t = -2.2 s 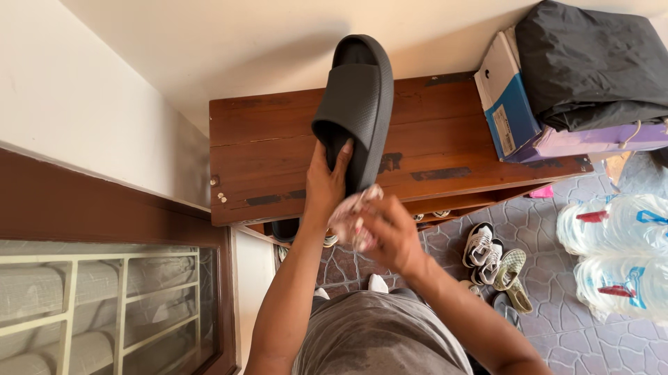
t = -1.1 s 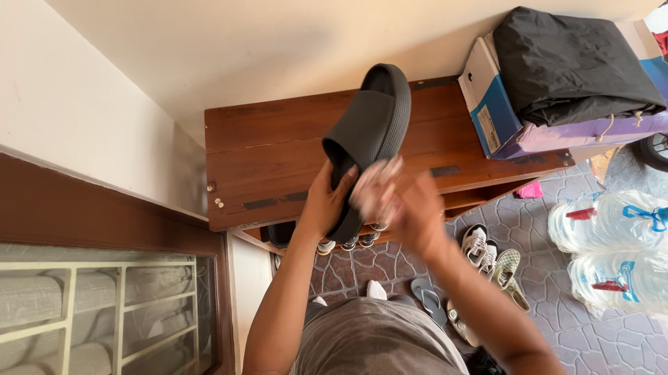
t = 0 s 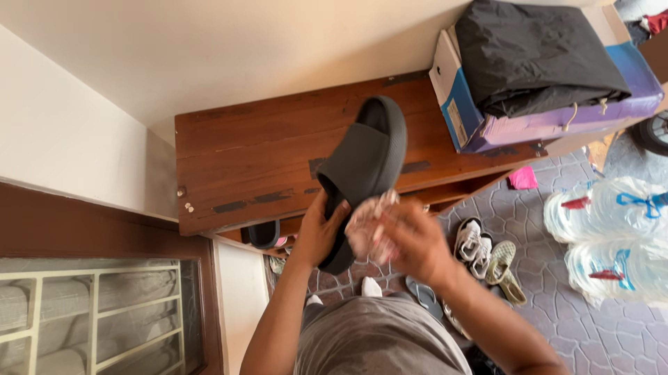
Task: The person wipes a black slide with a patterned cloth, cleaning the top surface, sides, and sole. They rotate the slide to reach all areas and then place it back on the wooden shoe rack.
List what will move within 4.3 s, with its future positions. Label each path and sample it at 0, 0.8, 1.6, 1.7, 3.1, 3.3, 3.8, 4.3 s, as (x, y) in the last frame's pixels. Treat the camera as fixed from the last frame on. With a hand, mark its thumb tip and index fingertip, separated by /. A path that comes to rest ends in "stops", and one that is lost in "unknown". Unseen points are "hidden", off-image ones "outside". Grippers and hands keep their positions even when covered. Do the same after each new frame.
black slide sandal: (362, 179) (422, 183) (412, 175) (404, 180) (308, 197) (315, 195) (338, 186) (349, 181)
red and white checked cloth: (372, 225) (490, 149) (446, 209) (462, 167) (367, 175) (335, 225) (387, 183) (381, 180)
left hand: (348, 201)/(341, 178) (408, 200)/(393, 181) (396, 195)/(379, 180) (389, 201)/(371, 186) (288, 219)/(274, 190) (287, 219)/(275, 191) (309, 217)/(294, 197) (321, 211)/(310, 187)
right hand: (383, 227)/(383, 213) (494, 151)/(504, 132) (442, 212)/(451, 196) (476, 158)/(477, 151) (365, 183)/(369, 169) (341, 219)/(347, 206) (377, 191)/(382, 170) (384, 196)/(383, 176)

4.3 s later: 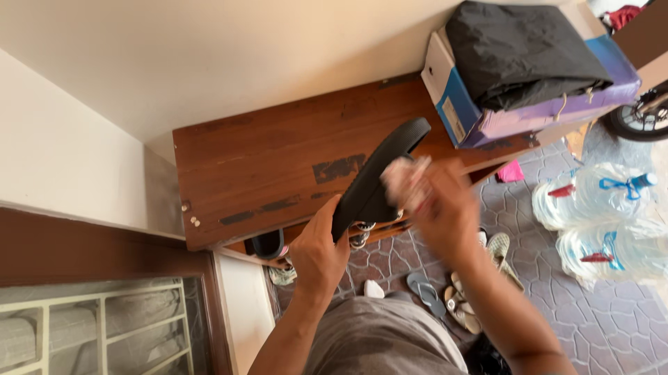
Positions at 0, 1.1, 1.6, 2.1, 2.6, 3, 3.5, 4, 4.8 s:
black slide sandal: (374, 185) (370, 175) (367, 173) (363, 173) (370, 170) (374, 174) (374, 180) (374, 198) (354, 188)
red and white checked cloth: (407, 183) (393, 151) (401, 136) (384, 149) (427, 117) (417, 131) (432, 128) (398, 157) (422, 158)
left hand: (346, 217)/(335, 194) (361, 204)/(343, 177) (359, 204)/(341, 177) (357, 207)/(339, 178) (358, 206)/(340, 179) (356, 210)/(342, 181) (375, 211)/(339, 166) (392, 206)/(371, 174) (353, 231)/(339, 185)
right hand: (409, 198)/(410, 179) (393, 168)/(398, 143) (403, 155)/(405, 133) (396, 159)/(394, 147) (428, 126)/(432, 107) (419, 134)/(428, 117) (415, 138)/(422, 119) (398, 164)/(403, 134) (410, 167)/(411, 145)

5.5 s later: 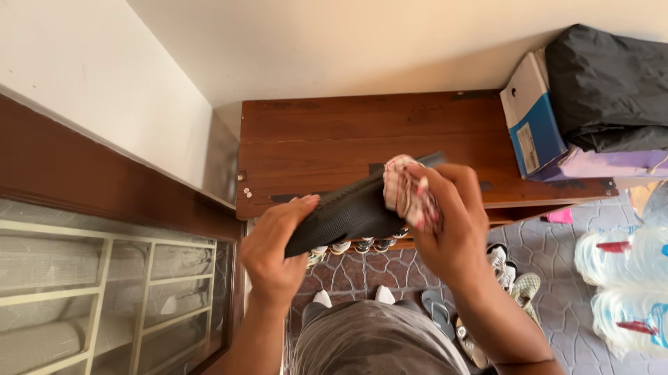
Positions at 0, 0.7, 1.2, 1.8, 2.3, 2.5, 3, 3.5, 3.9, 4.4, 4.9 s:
black slide sandal: (357, 211) (383, 190) (394, 187) (396, 181) (399, 195) (402, 191) (394, 194) (396, 173) (401, 178) (401, 178) (395, 177)
red and white checked cloth: (410, 193) (420, 164) (445, 150) (469, 135) (444, 167) (430, 173) (469, 151) (419, 185) (412, 225) (418, 225) (421, 193)
left hand: (310, 213)/(309, 195) (346, 199)/(345, 186) (364, 216)/(354, 180) (409, 194)/(383, 164) (401, 182)/(383, 170) (394, 172)/(379, 156) (385, 169)/(368, 160) (406, 193)/(371, 148) (397, 189)/(373, 150) (395, 187)/(371, 151) (392, 185)/(368, 149)
right hand: (417, 200)/(417, 160) (414, 175)/(423, 148) (446, 151)/(454, 130) (466, 141)/(475, 130) (445, 185)/(457, 163) (429, 186)/(429, 162) (469, 144)/(482, 128) (411, 185)/(427, 170) (396, 223)/(418, 206) (407, 219)/(419, 213) (427, 191)/(428, 178)

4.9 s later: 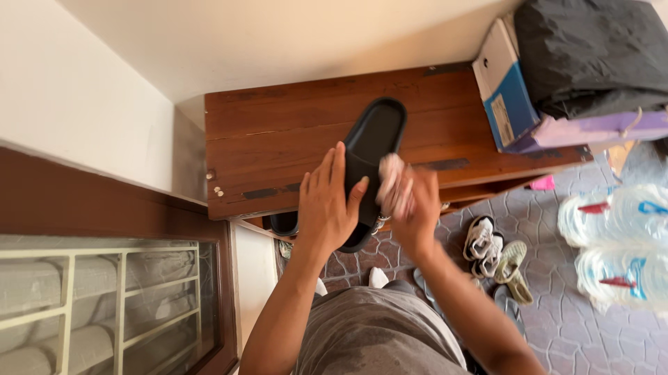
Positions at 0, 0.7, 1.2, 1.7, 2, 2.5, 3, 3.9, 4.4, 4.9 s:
black slide sandal: (367, 172) (352, 178) (349, 179) (350, 179) (360, 177) (382, 165) (395, 162) (409, 196) (417, 187) (418, 183)
red and white checked cloth: (395, 186) (381, 195) (379, 191) (387, 177) (400, 184) (382, 212) (384, 209) (449, 169) (468, 156) (473, 152)
left hand: (364, 181)/(338, 145) (327, 200)/(296, 176) (334, 217)/(310, 183) (332, 208)/(308, 174) (336, 216)/(316, 177) (349, 229)/(329, 186) (351, 220)/(346, 183) (359, 210)/(367, 187) (354, 204)/(371, 183) (370, 206)/(379, 166)
right hand: (401, 184)/(400, 171) (376, 219)/(369, 189) (375, 213)/(365, 183) (374, 201)/(373, 170) (387, 203)/(387, 179) (381, 213)/(384, 201) (384, 219)/(387, 192) (442, 176)/(450, 159) (471, 158)/(482, 141) (483, 155)/(494, 138)

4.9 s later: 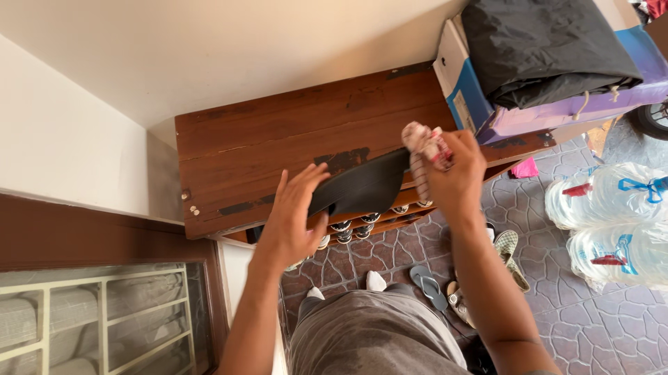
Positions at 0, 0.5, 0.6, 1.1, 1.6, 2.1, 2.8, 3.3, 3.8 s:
black slide sandal: (365, 185) (377, 173) (376, 170) (312, 130) (313, 235) (322, 277) (299, 225) (288, 220) (278, 221)
red and white checked cloth: (426, 149) (428, 145) (445, 139) (420, 136) (388, 136) stops
left hand: (322, 212)/(323, 173) (401, 183)/(380, 144) (394, 179)/(380, 144) (283, 148)/(271, 125) (306, 220)/(307, 197) (297, 258)/(297, 243) (275, 255)/(264, 230) (281, 257)/(264, 229) (281, 254)/(268, 227)
right hand: (425, 151)/(432, 135) (435, 148)/(441, 129) (448, 139)/(456, 122) (421, 146)/(439, 105) (368, 197)/(363, 163) (348, 272)/(343, 256) (305, 220)/(313, 206) (296, 199)/(300, 193) (275, 233)/(280, 210)

